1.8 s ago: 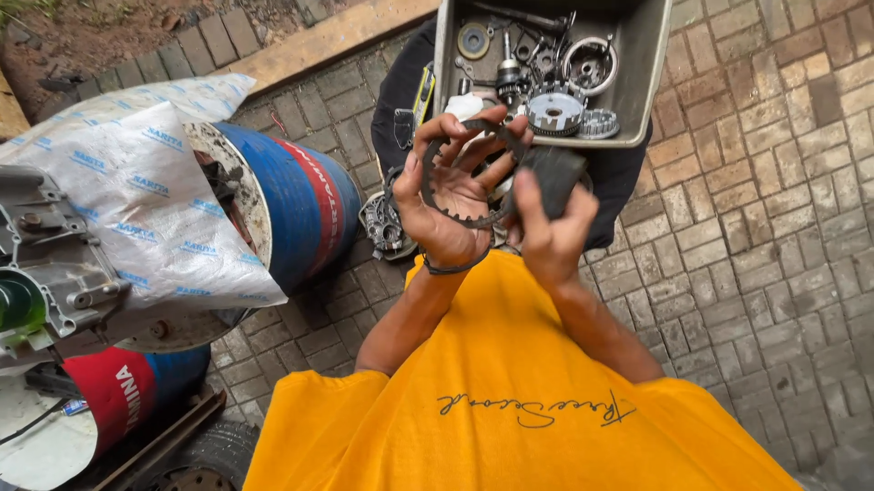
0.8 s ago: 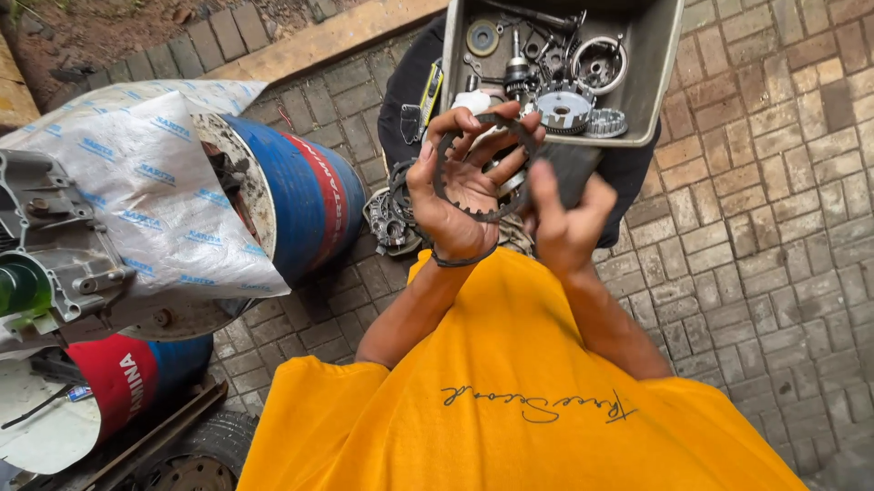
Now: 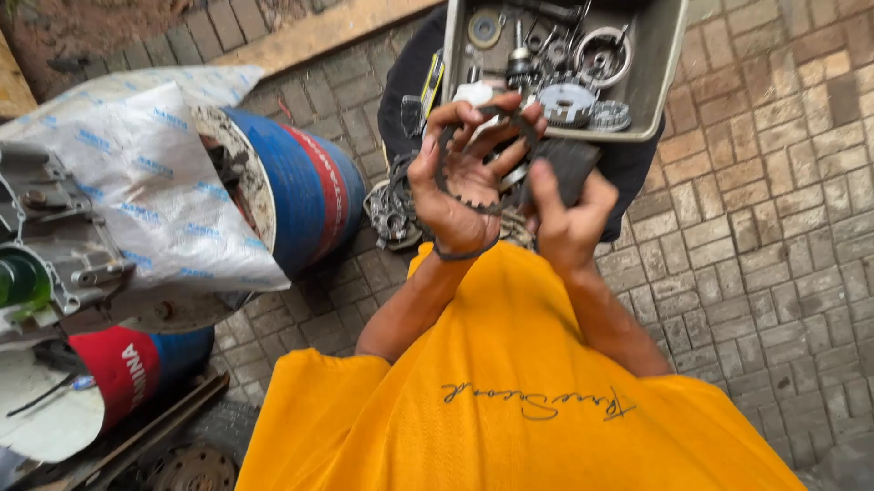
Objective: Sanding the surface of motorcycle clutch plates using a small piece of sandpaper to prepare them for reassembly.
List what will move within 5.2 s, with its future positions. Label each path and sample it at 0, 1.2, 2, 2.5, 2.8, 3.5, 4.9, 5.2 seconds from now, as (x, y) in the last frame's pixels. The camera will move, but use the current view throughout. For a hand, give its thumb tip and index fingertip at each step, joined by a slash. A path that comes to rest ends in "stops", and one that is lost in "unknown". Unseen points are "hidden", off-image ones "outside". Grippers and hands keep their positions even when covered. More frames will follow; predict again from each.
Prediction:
small dark sandpaper piece: (564, 169) (569, 150) (526, 200) (528, 198) (528, 197) (541, 190) (533, 191) (561, 172)
left hand: (434, 144)/(474, 124) (422, 107)/(514, 90) (437, 136)/(497, 105) (439, 134)/(498, 104) (434, 132)/(496, 101) (426, 133)/(471, 91) (450, 120)/(480, 102) (459, 147)/(477, 123)
right hand: (541, 168)/(539, 181) (557, 164)/(551, 159) (508, 208)/(509, 208) (510, 205)/(501, 215) (510, 201)/(505, 214) (519, 189)/(507, 217) (519, 193)/(514, 205) (541, 174)/(533, 178)

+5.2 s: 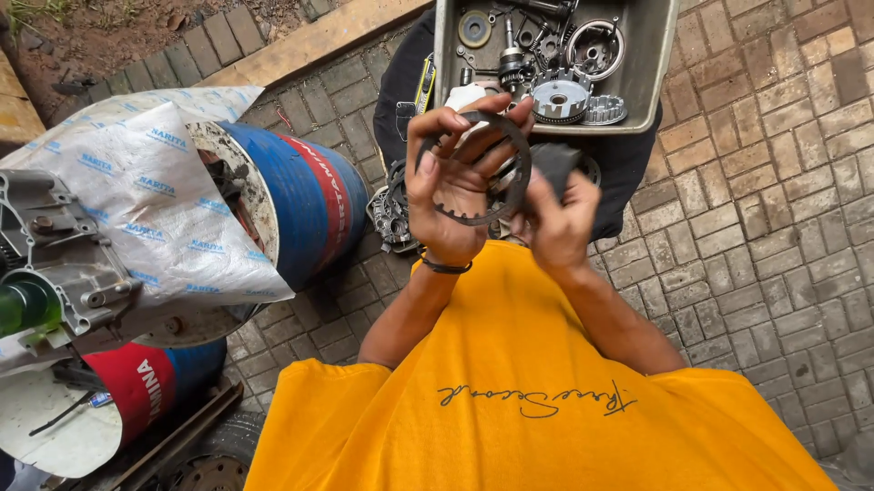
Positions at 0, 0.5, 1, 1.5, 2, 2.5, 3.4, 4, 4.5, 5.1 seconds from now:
small dark sandpaper piece: (550, 172) (570, 164) (521, 221) (546, 212) (542, 232) (532, 230) (529, 203) (513, 236) (514, 232) (605, 149)
left hand: (440, 157)/(456, 131) (432, 135)/(463, 110) (437, 138)/(466, 120) (429, 142)/(472, 125) (402, 139)/(481, 136) (380, 152)/(470, 139) (365, 151)/(460, 129) (373, 152)/(460, 125) (370, 160)/(446, 125) (372, 133)/(435, 124)
right hand: (530, 175)/(523, 179) (565, 159)/(565, 144) (510, 214)/(504, 206) (505, 219)/(504, 216) (509, 235)/(501, 237) (501, 238)/(493, 234) (498, 208)/(501, 208) (485, 241)/(477, 240) (490, 239)/(478, 233) (601, 155)/(614, 135)

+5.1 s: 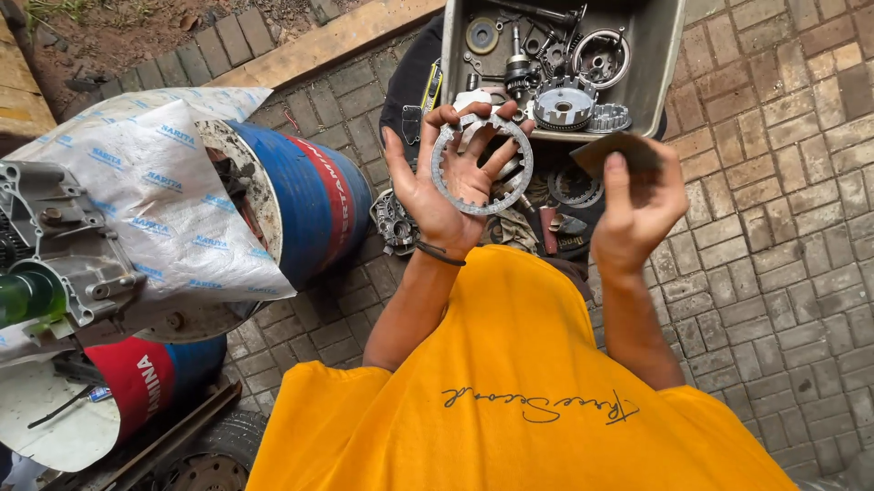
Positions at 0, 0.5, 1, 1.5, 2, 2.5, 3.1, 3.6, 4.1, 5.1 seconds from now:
toothed steel clutch plate: (482, 164) (492, 171) (464, 150) (473, 158) (478, 169) (482, 175) (486, 185) (484, 187) (466, 175) (496, 175)
small dark sandpaper piece: (615, 154) (556, 181) (527, 205) (563, 176) (529, 179) (526, 200) (513, 225) (522, 227) (506, 223) (544, 172)
left hand: (387, 131)/(449, 124) (412, 109)/(488, 118) (409, 130)/(453, 92) (426, 132)/(471, 95) (435, 130)/(468, 127) (447, 128)/(479, 128) (458, 127)/(499, 137) (455, 136)/(496, 138) (422, 129)/(461, 123) (501, 168)/(511, 161)
right hand: (610, 160)/(623, 141) (545, 181)/(550, 167) (525, 184)/(546, 168) (555, 178)/(562, 163) (527, 198)/(519, 181) (527, 215)/(504, 204) (518, 256)/(492, 245) (515, 250)/(501, 241) (508, 232)/(498, 230) (550, 169)/(576, 165)

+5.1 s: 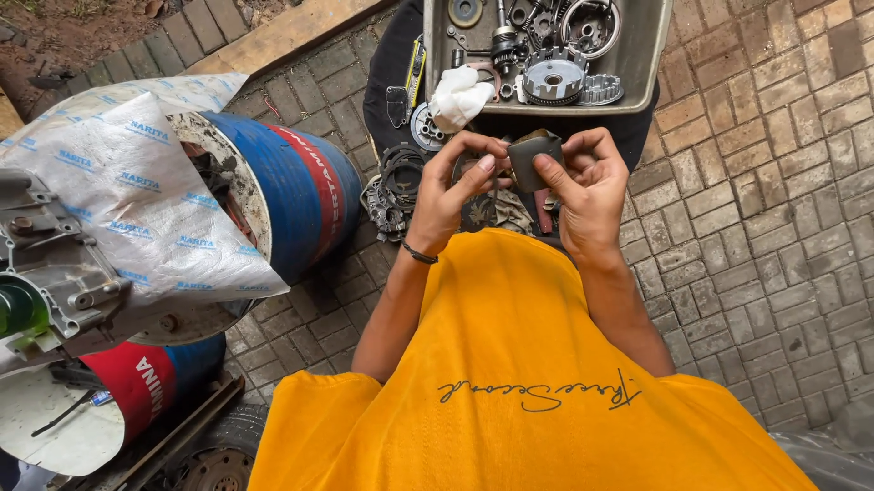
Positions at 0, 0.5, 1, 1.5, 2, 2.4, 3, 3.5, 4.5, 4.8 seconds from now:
toothed steel clutch plate: (485, 166) (463, 170) (468, 175) (469, 176) (458, 178) (472, 192) (488, 213) (401, 185) stops
toothed steel clutch plate: (569, 166) (569, 166) (569, 166) (569, 166) (569, 166) (569, 166) (569, 166) (569, 166) (526, 151) (503, 169)
small dark sandpaper piece: (535, 160) (544, 191) (518, 209) (526, 221) (514, 244) (540, 190) (554, 223) (568, 167) (567, 178) (567, 217)
left hand: (490, 160)/(501, 151) (404, 123)/(466, 114) (424, 129)/(468, 114) (415, 137)/(456, 115) (396, 155)/(432, 133) (433, 134)/(484, 117) (463, 142)/(514, 142) (441, 150)/(453, 151) (492, 137)/(496, 103) (451, 125)/(512, 124)
right hand: (542, 157)/(569, 151) (539, 181)/(538, 181) (513, 239)/(484, 233) (509, 237)/(486, 234) (500, 251)/(472, 249) (535, 227)/(510, 220) (535, 267)/(510, 250) (556, 160)/(551, 151) (545, 163)/(542, 161) (550, 228)/(556, 217)

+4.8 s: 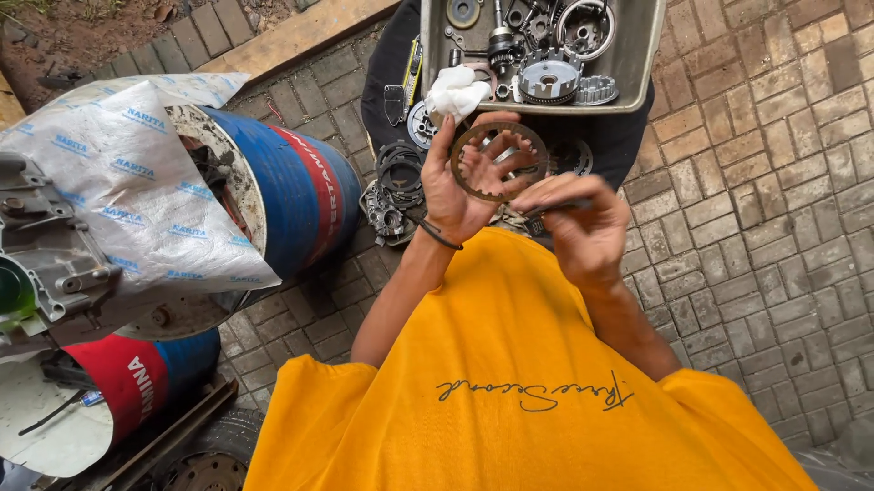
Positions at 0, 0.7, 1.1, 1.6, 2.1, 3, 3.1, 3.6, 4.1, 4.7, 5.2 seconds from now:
toothed steel clutch plate: (498, 161) (514, 147) (499, 171) (496, 198) (491, 199) (496, 195) (491, 190) (501, 180) (500, 189) (491, 184) (483, 185)
small dark sandpaper piece: (560, 205) (559, 178) (624, 177) (589, 193) (582, 205) (564, 266) (594, 235) (579, 212) (562, 219) (553, 213) (533, 237)
left hand: (447, 118)/(506, 117) (483, 161)/(503, 69) (441, 133)/(495, 101) (453, 151)/(498, 135) (446, 137)/(515, 135) (437, 100)/(538, 137) (424, 104)/(524, 124) (449, 125)/(507, 120) (428, 136)/(496, 138) (413, 151)/(474, 146) (397, 164)/(463, 147)
right hand: (544, 217)/(549, 205) (557, 172)/(571, 163) (612, 175)/(629, 174) (554, 202)/(547, 217) (535, 225)/(537, 238) (536, 292)/(542, 306) (589, 250)/(604, 257) (544, 218)/(542, 225) (539, 231)/(529, 231) (532, 229)/(515, 226) (502, 251)/(493, 252)

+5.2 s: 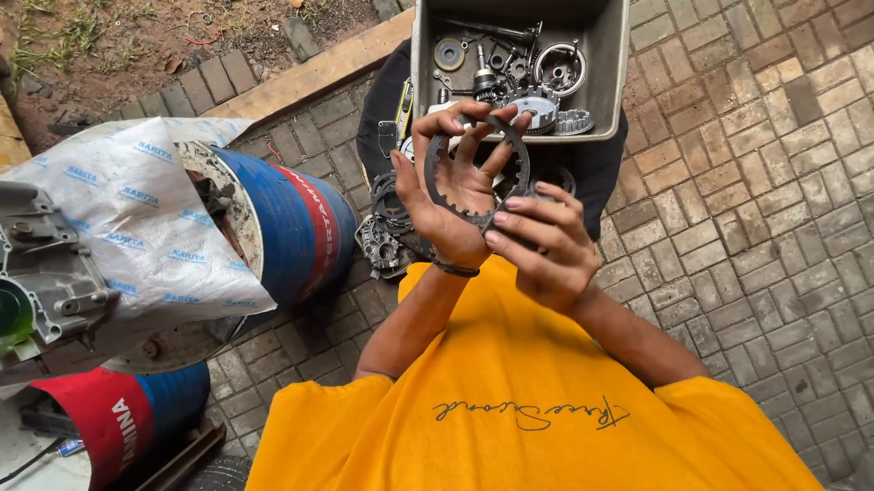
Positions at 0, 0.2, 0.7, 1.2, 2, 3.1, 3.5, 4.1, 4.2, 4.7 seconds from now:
toothed steel clutch plate: (477, 169) (471, 166) (456, 171) (460, 170) (465, 169) (474, 187) (472, 165) stops
small dark sandpaper piece: (526, 222) (531, 205) (535, 182) (498, 206) (501, 219) (522, 185) (511, 191) (530, 173) (511, 193) (578, 133)
left hand: (396, 152)/(456, 133) (395, 147)/(450, 131) (386, 157)/(427, 141) (391, 156)/(435, 141) (384, 154)/(439, 135) (414, 140)/(490, 121) (451, 163)/(460, 120) (413, 158)/(459, 121) (412, 156)/(459, 120) (407, 149)/(447, 117)
right hand: (497, 238)/(488, 238) (516, 217)/(488, 213) (539, 188)/(541, 171) (492, 224)/(472, 223) (496, 240)/(471, 235) (511, 192)/(513, 174) (502, 184)/(506, 179) (518, 169)/(518, 178) (499, 193)/(501, 202) (573, 118)/(569, 130)

